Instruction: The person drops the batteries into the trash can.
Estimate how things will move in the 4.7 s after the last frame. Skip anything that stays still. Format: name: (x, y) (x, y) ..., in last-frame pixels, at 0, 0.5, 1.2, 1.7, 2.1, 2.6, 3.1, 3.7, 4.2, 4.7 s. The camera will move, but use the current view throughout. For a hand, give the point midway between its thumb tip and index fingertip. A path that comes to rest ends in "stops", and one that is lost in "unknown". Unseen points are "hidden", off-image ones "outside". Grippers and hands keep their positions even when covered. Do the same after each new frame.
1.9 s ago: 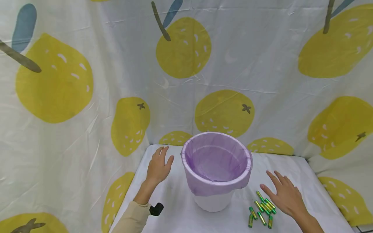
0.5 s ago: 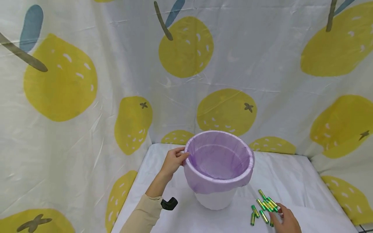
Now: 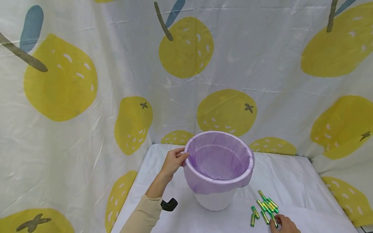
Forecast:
green and gold battery: (274, 221) (276, 218) (281, 211) (277, 195) (277, 179) (271, 163) (260, 150) (245, 145) (236, 141) (221, 150)
right hand: (278, 223) (282, 220) (284, 211) (281, 195) (280, 179) (274, 164) (264, 152) (248, 146) (238, 143) (228, 142)

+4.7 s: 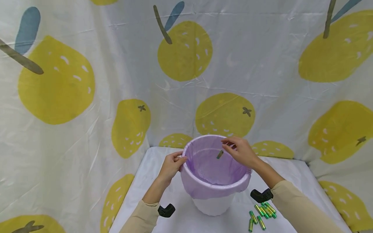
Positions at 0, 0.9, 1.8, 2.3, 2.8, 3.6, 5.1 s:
right hand: (226, 146) (231, 150) (254, 155) (267, 161) (271, 174) (271, 194) unknown

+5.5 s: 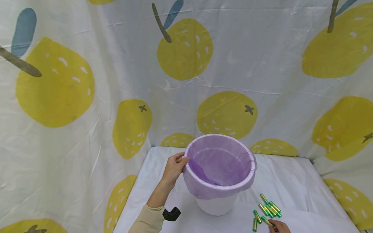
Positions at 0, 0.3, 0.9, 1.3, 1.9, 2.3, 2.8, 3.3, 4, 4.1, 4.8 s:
green and gold battery: hidden hidden (275, 215) (277, 210) (278, 201) (279, 197) (278, 190) (281, 173) (260, 153) (256, 152) (237, 146)

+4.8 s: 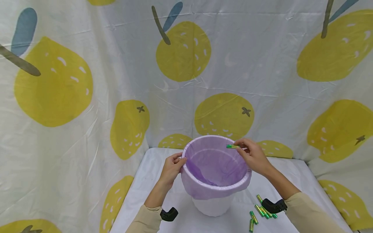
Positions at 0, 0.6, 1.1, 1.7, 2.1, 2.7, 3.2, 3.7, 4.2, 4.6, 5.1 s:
green and gold battery: (234, 147) (216, 183) stops
right hand: (240, 148) (231, 145) (233, 149) (241, 151) (247, 152) (258, 156) (265, 162) (271, 169) (274, 178) (275, 187) (279, 202)

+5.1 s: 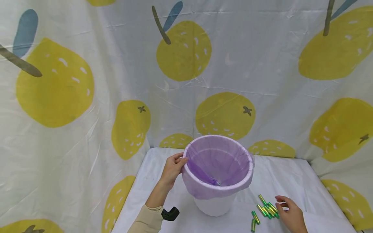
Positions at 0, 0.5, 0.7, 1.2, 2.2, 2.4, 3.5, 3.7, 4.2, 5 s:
green and gold battery: (273, 212) (273, 212) (272, 211) (273, 211) (275, 209) (276, 209) (274, 195) (273, 190) (277, 174) (266, 157)
right hand: (281, 202) (283, 213) (282, 214) (280, 216) (283, 214) (284, 213) (281, 197) (280, 191) (283, 175) (273, 160)

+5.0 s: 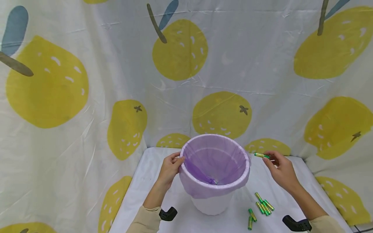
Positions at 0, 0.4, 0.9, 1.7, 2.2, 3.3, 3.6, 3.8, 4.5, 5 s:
green and gold battery: (262, 155) (251, 150) (235, 144) (210, 181) stops
right hand: (269, 158) (257, 152) (241, 146) (227, 144) (231, 149) (250, 152) (256, 155) (260, 158) (269, 177) (269, 189)

